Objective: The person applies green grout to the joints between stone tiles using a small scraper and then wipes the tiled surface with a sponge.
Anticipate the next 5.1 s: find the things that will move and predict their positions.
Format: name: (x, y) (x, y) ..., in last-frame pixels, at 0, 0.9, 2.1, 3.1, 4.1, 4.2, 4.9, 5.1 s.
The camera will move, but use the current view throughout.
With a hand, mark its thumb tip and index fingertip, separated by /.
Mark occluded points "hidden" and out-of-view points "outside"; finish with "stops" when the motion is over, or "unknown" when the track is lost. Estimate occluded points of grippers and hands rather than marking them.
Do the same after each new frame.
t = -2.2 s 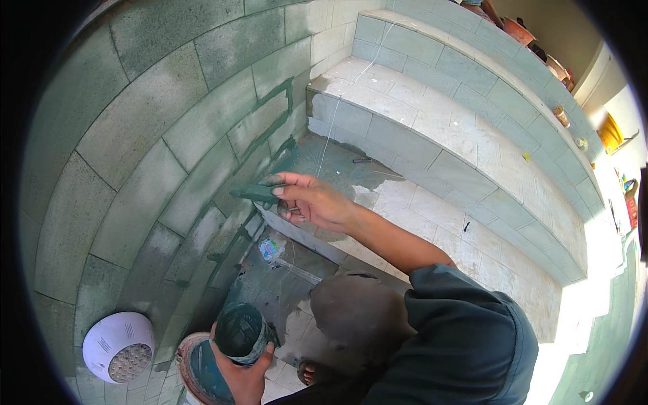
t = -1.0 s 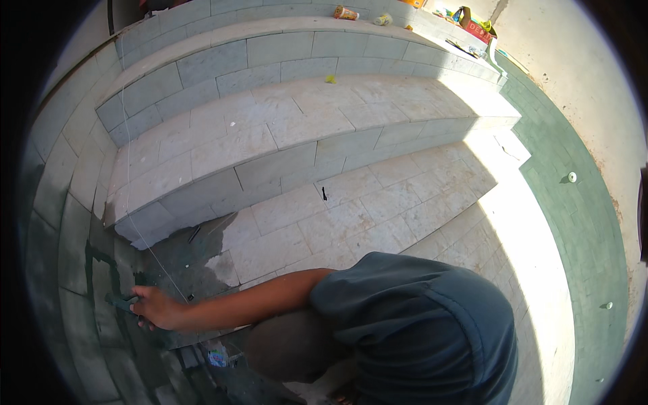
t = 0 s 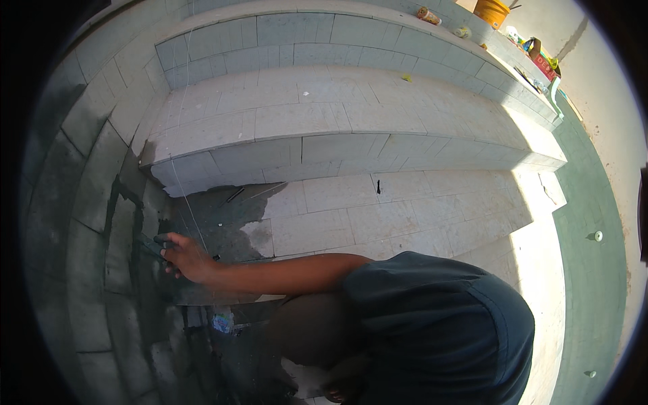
small green grout scraper: (154, 247) (162, 182) (157, 208) (161, 179) (161, 182) (160, 182) (154, 174) (157, 173)
right hand: (161, 250)/(155, 244) (165, 187)/(162, 180) (164, 212)/(156, 205) (165, 190)/(164, 177) (165, 192)/(161, 179) (165, 192)/(161, 179) (154, 167)/(155, 169) (160, 185)/(158, 174)

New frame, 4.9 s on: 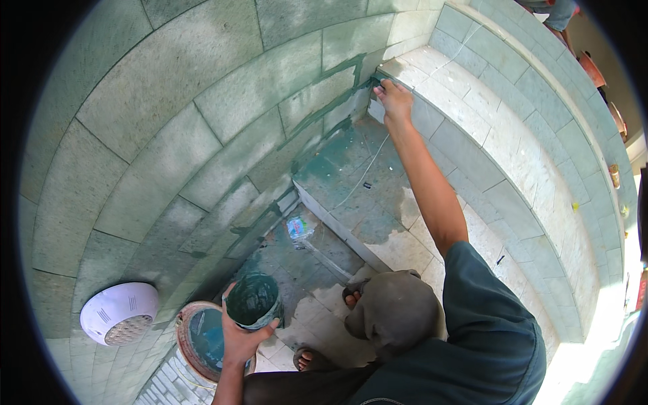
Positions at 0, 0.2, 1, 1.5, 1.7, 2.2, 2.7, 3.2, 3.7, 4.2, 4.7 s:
small green grout scraper: (377, 83) (380, 85) (354, 112) (337, 140) (299, 209) (285, 302) (290, 301) (282, 297) (319, 184) (282, 190) (287, 184)
plastic cup of green grout: (253, 302) (256, 301) (255, 302) (256, 301) (260, 295) (279, 305) (283, 306) (272, 309) (256, 304) (252, 330) (250, 348)
left hand: (276, 325)/(243, 284) (278, 324)/(243, 282) (278, 325)/(242, 283) (279, 322)/(244, 282) (282, 317)/(248, 280) (298, 326)/(267, 288) (300, 328)/(270, 289) (294, 326)/(267, 292) (280, 326)/(251, 293) (278, 352)/(241, 313) (276, 370)/(237, 330)
right hand: (383, 79)/(381, 81) (375, 94)/(380, 87) (354, 120)/(358, 108) (342, 152)/(341, 138) (318, 216)/(305, 199) (305, 308)/(289, 299) (303, 309)/(288, 303) (292, 296)/(282, 286) (312, 188)/(310, 184) (279, 202)/(284, 187) (280, 194)/(287, 179)

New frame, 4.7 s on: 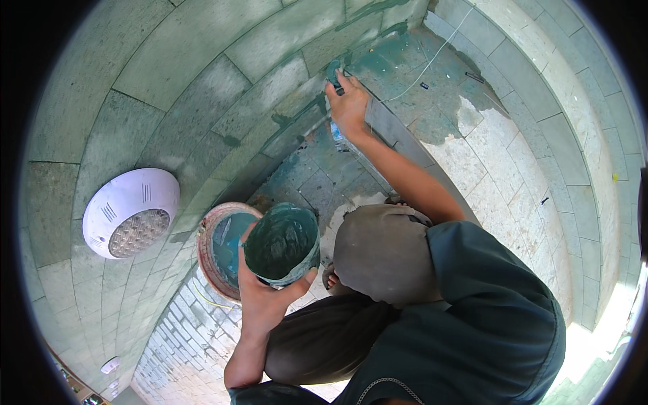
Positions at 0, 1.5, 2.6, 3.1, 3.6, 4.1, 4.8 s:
small green grout scraper: (334, 78) (324, 96) (319, 195) (400, 55) (401, 38) (417, 35) (423, 38)
plastic cup of green grout: (282, 245) (281, 250) (310, 220) (310, 219) (309, 223) (308, 220) (306, 216)
left hand: (311, 275)/(269, 222) (312, 279)/(268, 228) (329, 244)/(290, 199) (330, 244)/(291, 201) (324, 248)/(288, 202) unknown
right hand: (326, 87)/(335, 73) (329, 111)/(326, 98) (339, 191)/(318, 181) (406, 50)/(405, 56) (410, 34)/(408, 41) (415, 33)/(416, 39) (422, 38)/(425, 43)

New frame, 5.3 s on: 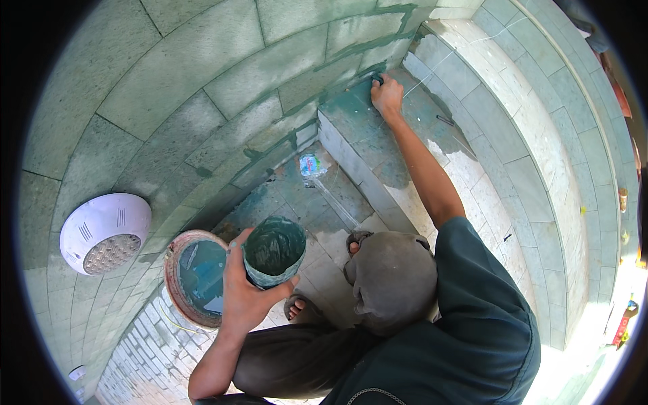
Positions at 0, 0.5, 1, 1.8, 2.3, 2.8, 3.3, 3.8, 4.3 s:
small green grout scraper: (378, 79) (384, 72) (401, 69) (408, 75) (393, 70) (389, 72) (391, 72) (404, 63) (409, 68)
right hand: (374, 81)/(379, 77) (396, 63)/(394, 68) (403, 68)/(400, 74) (406, 76)/(408, 81) (386, 72)/(391, 70) (387, 73)/(390, 71) (388, 75)/(389, 76) (402, 66)/(408, 67) (405, 73)/(408, 73)

